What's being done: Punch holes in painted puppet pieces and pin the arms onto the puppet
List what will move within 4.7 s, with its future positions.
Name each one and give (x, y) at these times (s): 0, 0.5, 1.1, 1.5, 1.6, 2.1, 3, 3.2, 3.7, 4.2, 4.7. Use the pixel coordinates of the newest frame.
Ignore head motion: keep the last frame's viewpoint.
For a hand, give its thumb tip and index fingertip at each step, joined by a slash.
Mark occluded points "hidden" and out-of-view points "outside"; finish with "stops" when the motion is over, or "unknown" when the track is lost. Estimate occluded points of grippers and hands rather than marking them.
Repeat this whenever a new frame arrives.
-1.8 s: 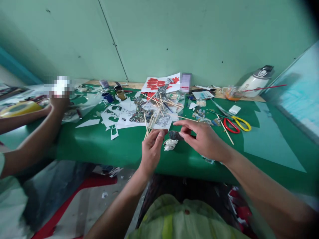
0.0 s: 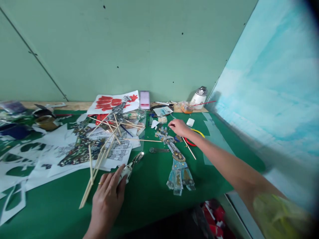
hole punch pliers with cloth-wrapped handles: (130, 168) (130, 168) (129, 170) (130, 169) (130, 170) (127, 175) (130, 171) (131, 172) stops
dark painted puppet arm piece with round end: hidden hidden (167, 113) (171, 143) (169, 151) (156, 168) (155, 153) (155, 156) (156, 158) (155, 161) (155, 161)
left hand: (125, 179)/(126, 165) (124, 180)/(126, 167) (124, 180)/(125, 168) (125, 178)/(127, 168) (125, 178)/(127, 168) (127, 179)/(129, 169) (122, 175)/(126, 168) (123, 175)/(127, 168) (120, 180)/(123, 172) stops
right hand: (171, 126)/(168, 128) (165, 127)/(163, 128) (167, 112)/(168, 114) (166, 145)/(164, 142) (167, 152)/(163, 151) (168, 167)/(157, 169) (158, 154)/(157, 151) (158, 157)/(158, 153) (158, 160)/(157, 157) (156, 162)/(154, 159) (155, 162)/(154, 160)

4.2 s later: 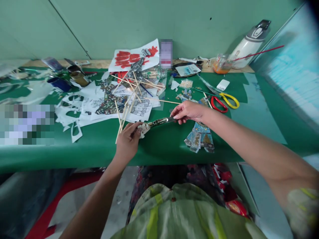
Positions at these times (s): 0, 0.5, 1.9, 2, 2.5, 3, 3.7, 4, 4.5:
hole punch pliers with cloth-wrapped handles: (149, 126) (150, 126) (151, 126) (151, 127) (152, 127) (152, 128) (153, 131) stops
left hand: (141, 129)/(143, 124) (142, 129)/(145, 124) (144, 127)/(147, 123) (144, 127)/(147, 123) (144, 128)/(147, 123) (144, 129)/(147, 123) (146, 134)/(149, 128) stops

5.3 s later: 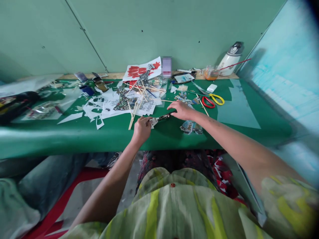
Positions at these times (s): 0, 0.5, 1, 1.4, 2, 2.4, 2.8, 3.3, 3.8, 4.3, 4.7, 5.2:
hole punch pliers with cloth-wrapped handles: (157, 121) (151, 122) (154, 122) (152, 123) (153, 123) (153, 123) (155, 121) (151, 122) (152, 126) (152, 122) (153, 118) (152, 118)
left hand: (151, 121)/(153, 118) (149, 122)/(152, 124) (150, 121)/(154, 121) (151, 125)/(150, 118) (150, 124)/(152, 126) (149, 124)/(152, 125) (149, 124)/(152, 124) (148, 123)/(152, 124) (149, 125)/(152, 125) (149, 123)/(152, 122) (147, 121)/(149, 120) (146, 122)/(148, 120)
right hand: (171, 114)/(167, 111) (151, 111)/(147, 108) (154, 110)/(151, 107) (153, 111)/(151, 108) (154, 111)/(151, 108) (154, 112)/(151, 108) (154, 96)/(150, 96) (148, 108)/(146, 105) (150, 95)/(146, 85) (152, 102)/(148, 94) (180, 97)/(178, 100) (166, 106)/(168, 108)

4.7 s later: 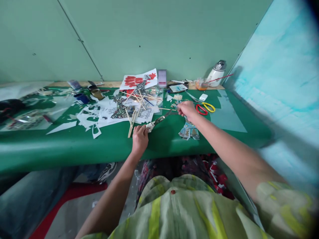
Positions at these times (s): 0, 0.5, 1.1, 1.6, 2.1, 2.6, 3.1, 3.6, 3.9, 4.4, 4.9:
dark painted puppet arm piece with round end: hidden (168, 119) (176, 109) (172, 110) (170, 110) (167, 110) (160, 111) (161, 111) (164, 113) (181, 114) (171, 115)
right hand: (177, 105)/(176, 108) (165, 113)/(167, 115) (174, 107)/(175, 115) (170, 110)/(173, 118) (168, 112)/(169, 117) (164, 112)/(167, 118) (158, 112)/(161, 118) (159, 113)/(162, 118) (162, 113)/(165, 116) (178, 115)/(180, 114) (171, 121)/(172, 121)

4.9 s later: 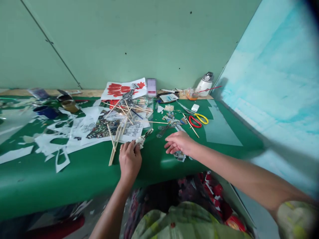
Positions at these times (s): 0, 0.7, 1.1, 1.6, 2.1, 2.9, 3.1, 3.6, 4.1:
left hand: (138, 145)/(138, 141) (138, 145)/(138, 141) (138, 145)/(138, 141) (138, 145)/(138, 141) (138, 145)/(137, 141) (137, 139)/(135, 141) (138, 139)/(134, 139) (136, 140)/(133, 137) (156, 134)/(152, 130)
right hand: (165, 141)/(166, 141) (200, 117)/(198, 120) (187, 120)/(184, 116) (187, 122)/(184, 119) (190, 117)/(185, 114) (186, 114)/(183, 111) (185, 112)/(184, 110) (171, 124)/(169, 123) (170, 122)/(169, 122)

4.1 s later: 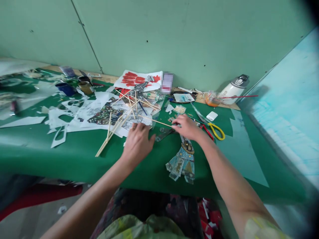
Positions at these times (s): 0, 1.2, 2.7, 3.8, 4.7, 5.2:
painted puppet body with blue skirt: (185, 151) (186, 144) (160, 141) (158, 143) (155, 149) (153, 150)
left hand: (153, 136)/(151, 130) (177, 169)/(173, 158) (159, 128)/(161, 132) (164, 139)/(163, 137) (160, 135)/(158, 139) (158, 134)/(159, 138)
right hand: (174, 125)/(174, 125) (190, 133)/(192, 135) (162, 126)/(166, 127) (163, 129)/(165, 133) (199, 123)/(202, 127) (198, 123)/(200, 124)

